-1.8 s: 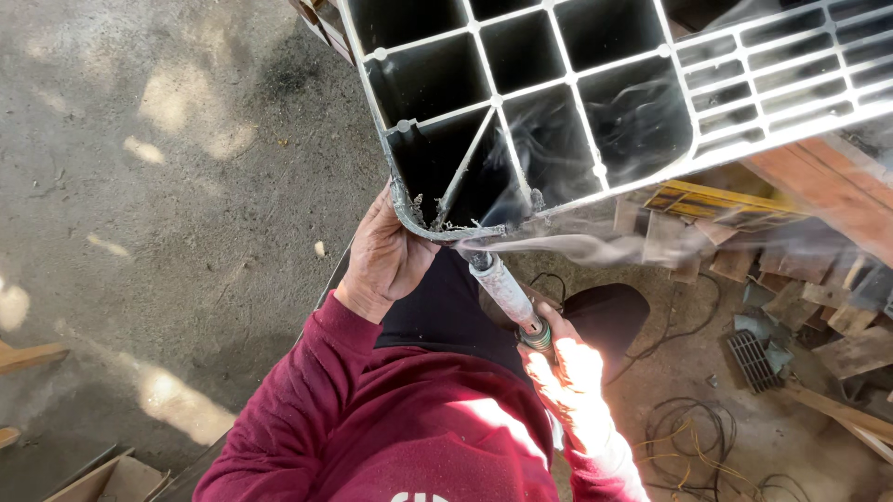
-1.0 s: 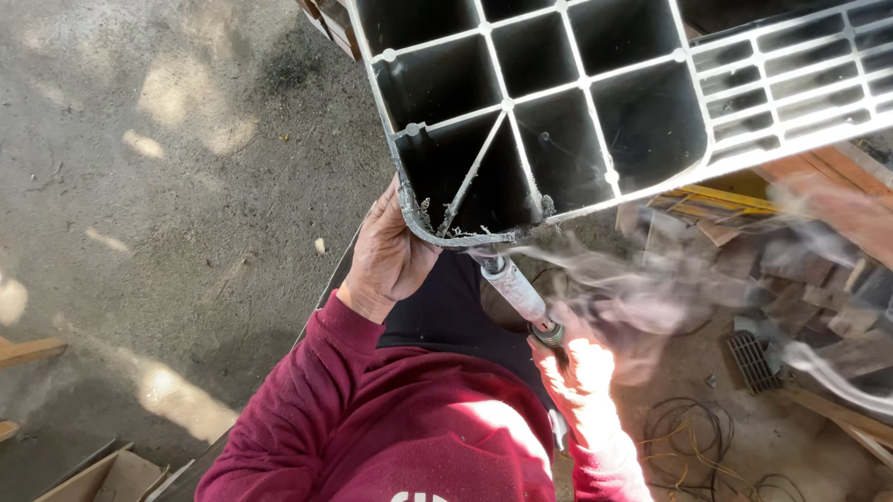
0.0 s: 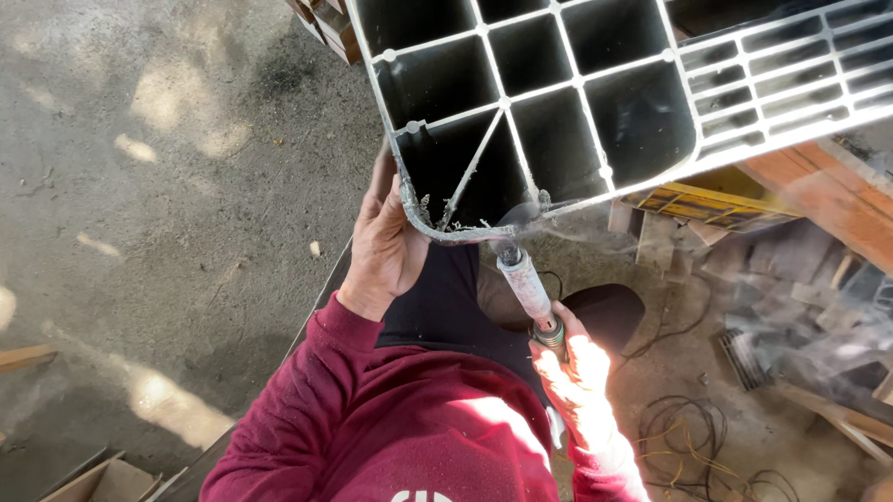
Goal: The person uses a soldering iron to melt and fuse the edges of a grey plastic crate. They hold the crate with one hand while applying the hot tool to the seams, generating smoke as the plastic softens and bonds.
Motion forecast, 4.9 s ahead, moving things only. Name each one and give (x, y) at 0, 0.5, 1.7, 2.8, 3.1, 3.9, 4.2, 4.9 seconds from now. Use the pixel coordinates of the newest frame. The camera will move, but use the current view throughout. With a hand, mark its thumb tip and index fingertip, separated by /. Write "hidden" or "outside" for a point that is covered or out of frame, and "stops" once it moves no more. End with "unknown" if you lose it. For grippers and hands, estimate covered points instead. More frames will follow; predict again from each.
soldering iron with green handle: (532, 296) (517, 304) (482, 321) (501, 330) (523, 331) (553, 308) (567, 301) (546, 311)
left hand: (401, 185)/(399, 131) (352, 139)/(348, 66) (337, 55)/outside (339, 57)/outside (339, 56)/outside (325, 61)/outside (326, 63)/(366, 7) (347, 108)/(327, 57)
right hand: (534, 341)/(556, 307) (524, 358)/(546, 324) (465, 391)/(505, 380) (491, 400)/(525, 388) (526, 396)/(553, 375) (574, 367)/(589, 338) (589, 356)/(605, 327) (547, 370)/(554, 347)

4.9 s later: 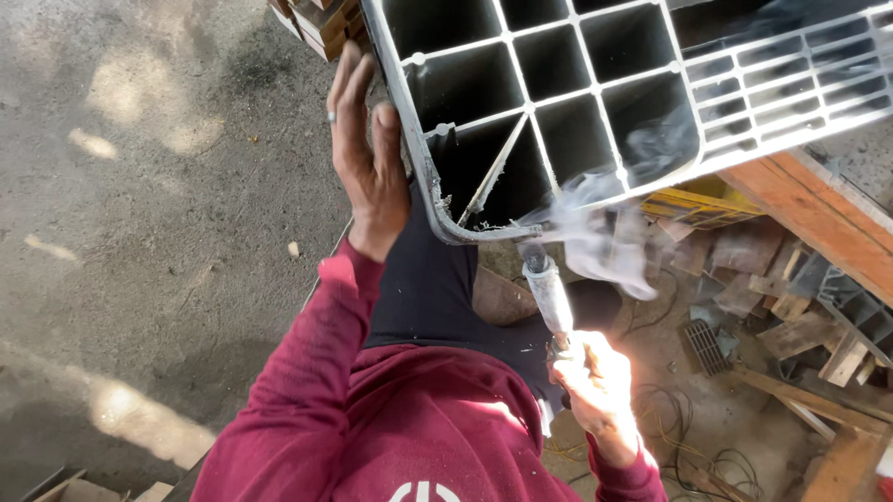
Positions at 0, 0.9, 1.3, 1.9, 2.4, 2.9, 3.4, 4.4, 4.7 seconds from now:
soldering iron with green handle: (554, 308) (490, 314) (491, 309) (497, 312) (499, 314) (482, 310) (520, 312) (514, 307) (488, 313)
left hand: (384, 116)/(367, 66) (469, 364)/(499, 336) (462, 362)/(492, 337) (465, 367)/(495, 344) (470, 370)/(499, 351) (457, 359)/(488, 339) (506, 362)/(534, 339) (387, 183)/(439, 169) (408, 173)/(445, 165)
right hand: (557, 364)/(562, 342) (481, 378)/(490, 355) (479, 378)/(491, 356) (484, 383)/(494, 353) (486, 388)/(495, 359) (473, 380)/(483, 356) (523, 382)/(523, 358) (522, 375)/(519, 353) (484, 381)/(493, 362)

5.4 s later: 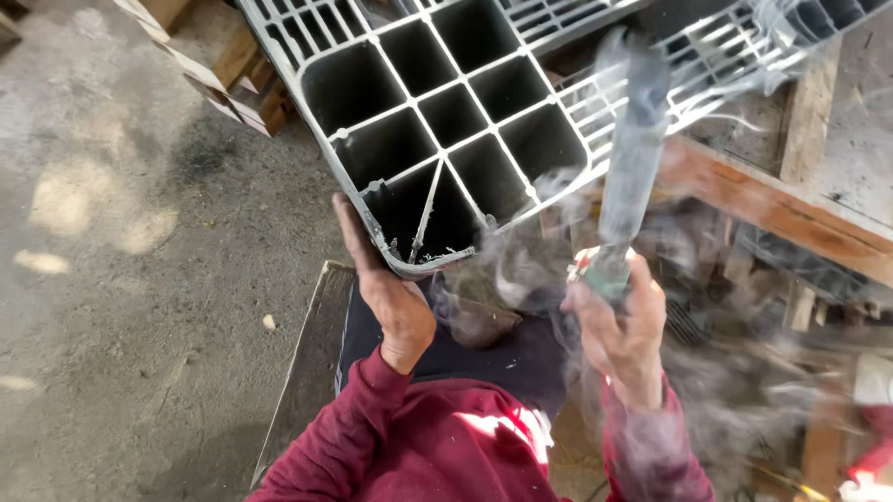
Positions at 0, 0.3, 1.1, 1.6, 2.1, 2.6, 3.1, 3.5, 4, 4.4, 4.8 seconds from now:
soldering iron with green handle: (624, 202) (666, 110) (603, 78) (699, 144) (809, 228) (822, 180) (776, 215) (595, 232) (556, 244) stops
grey plastic grid crate: (537, 98) (580, 97) (617, 72) (497, 69) (613, 105) stops
small grey plastic strip: hidden (831, 43) (831, 43) (831, 43) (831, 43) (779, 29) (553, 169) (476, 138) (447, 149) stops
left hand: (377, 275)/(343, 206) (467, 299)/(377, 204) (445, 275)/(347, 153) (453, 280)/(436, 250) (735, 246)/(765, 229) (863, 21)/(859, 8) (632, 180)/(641, 107) (538, 166)/(536, 147) (499, 178)/(488, 163) (493, 177)/(477, 166) (478, 181)/(471, 182)
right hand: (578, 289)/(587, 269) (621, 215)/(642, 185) (590, 194)/(599, 178) (661, 264)/(669, 218) (724, 283)/(720, 261) (744, 246)/(727, 221) (696, 282)/(675, 252) (574, 309)/(556, 281) (546, 328)/(527, 297) stops

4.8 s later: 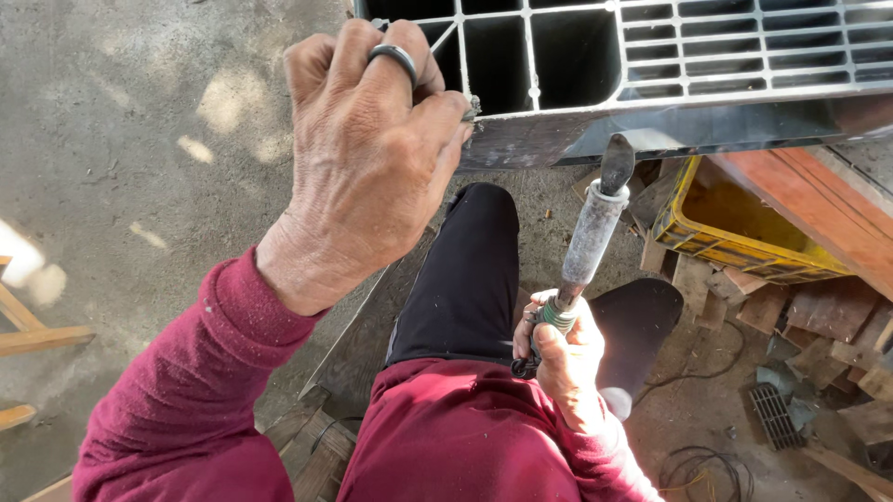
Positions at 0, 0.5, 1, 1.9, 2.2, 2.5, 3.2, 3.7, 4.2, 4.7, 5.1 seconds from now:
soldering iron with green handle: (585, 254) (583, 256) (591, 255) (552, 281) (562, 277) (542, 272) (523, 272) (508, 266) stops
small grey plastic strip: (465, 113) (457, 114) (474, 113) (456, 109) (447, 108) (462, 120) (448, 126) (438, 131) (454, 145) hidden hidden
left hand: (459, 128)/(450, 126) (454, 132)/(444, 125) (424, 115)/(444, 116) (443, 121)/(446, 104) (448, 124)/(437, 109) (450, 114)/(436, 117) (430, 116)/(426, 107) (441, 148)/(433, 130) (438, 143)/(466, 126) (430, 126)/(467, 98) (429, 129)/(435, 129)
right hand: (545, 330)/(542, 299) (546, 330)/(544, 300) (548, 327)/(548, 299) (541, 365)/(534, 319) (544, 357)/(540, 317) (544, 343)/(535, 311) (532, 340)/(526, 310) (520, 338)/(520, 304) stops

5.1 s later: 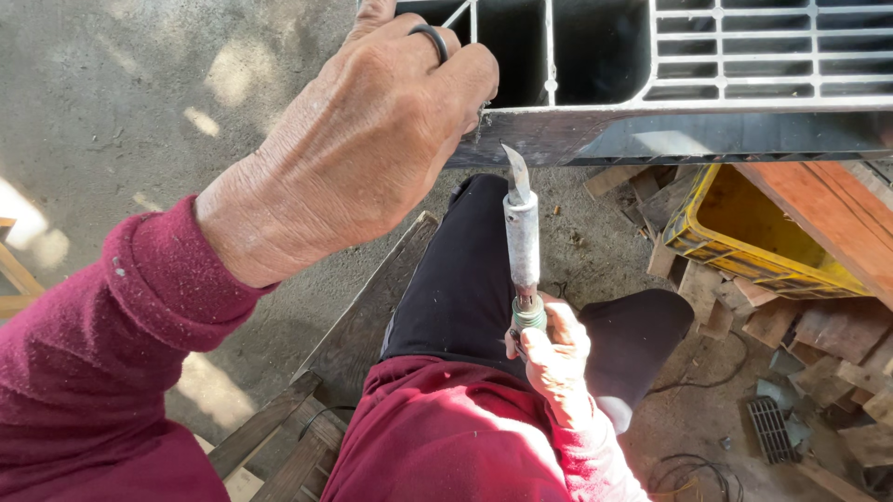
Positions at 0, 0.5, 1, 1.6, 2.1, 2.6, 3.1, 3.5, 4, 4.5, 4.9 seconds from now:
small grey plastic strip: hidden hidden (489, 137) (480, 132) (430, 115) (433, 117) (424, 115) (425, 114) (420, 115) (423, 118) (427, 118)
left hand: (453, 104)/(460, 104) (453, 102)/(465, 112) (452, 100)/(472, 114) (454, 105)/(475, 114) (446, 109)/(477, 108) (448, 109)/(478, 104) (451, 106)/(477, 104) (446, 111)/(474, 110) (445, 107)/(472, 113) (440, 109)/(477, 107) (447, 114)/(478, 104)
right hand: (526, 330)/(526, 298) (522, 331)/(526, 296) (523, 329)/(520, 293) (573, 337)/(516, 326) (585, 342)/(519, 330) (590, 341)/(518, 331) (578, 339)/(519, 327) (579, 341)/(529, 326) (579, 341)/(525, 335) (591, 340)/(522, 334) (592, 339)/(524, 333)

